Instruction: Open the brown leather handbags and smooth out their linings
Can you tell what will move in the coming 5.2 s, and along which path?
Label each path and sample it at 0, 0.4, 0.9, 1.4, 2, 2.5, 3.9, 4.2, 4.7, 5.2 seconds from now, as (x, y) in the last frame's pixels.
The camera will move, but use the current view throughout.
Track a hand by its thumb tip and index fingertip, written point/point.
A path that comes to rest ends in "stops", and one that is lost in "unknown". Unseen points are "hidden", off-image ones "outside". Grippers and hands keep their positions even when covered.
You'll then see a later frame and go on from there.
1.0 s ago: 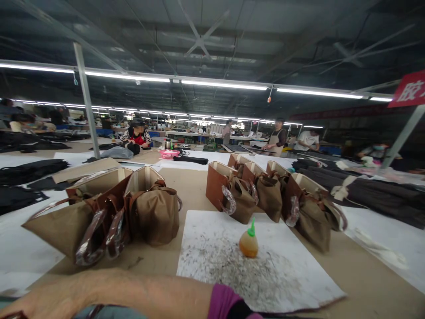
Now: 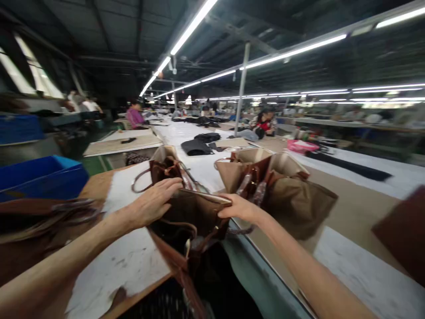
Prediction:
brown leather handbag with khaki lining: (189, 229) (182, 239) (181, 236) (178, 235) (180, 232) stops
left hand: (174, 206)/(186, 191) (167, 203)/(171, 202) (167, 195)/(162, 199) (167, 192)/(165, 195) (167, 193)/(164, 196) (169, 191)/(166, 194) (156, 198)/(171, 193) (165, 197)/(172, 194) (169, 192)/(172, 193) (169, 189)/(170, 193)
right hand: (219, 216)/(211, 206) (212, 217)/(204, 200) (212, 208)/(211, 191) (210, 206)/(213, 191) (214, 195)/(213, 193) (212, 190)/(208, 186) (210, 190)/(209, 195) (210, 189)/(209, 194) (210, 189)/(210, 195) (207, 193)/(203, 187)

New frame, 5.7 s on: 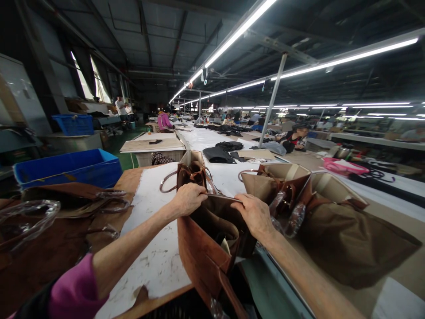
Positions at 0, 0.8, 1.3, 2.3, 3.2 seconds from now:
right hand: (233, 203)/(234, 202) (220, 199)/(224, 201) (216, 197)/(216, 198) (254, 210)/(253, 214) (217, 204)/(217, 205)

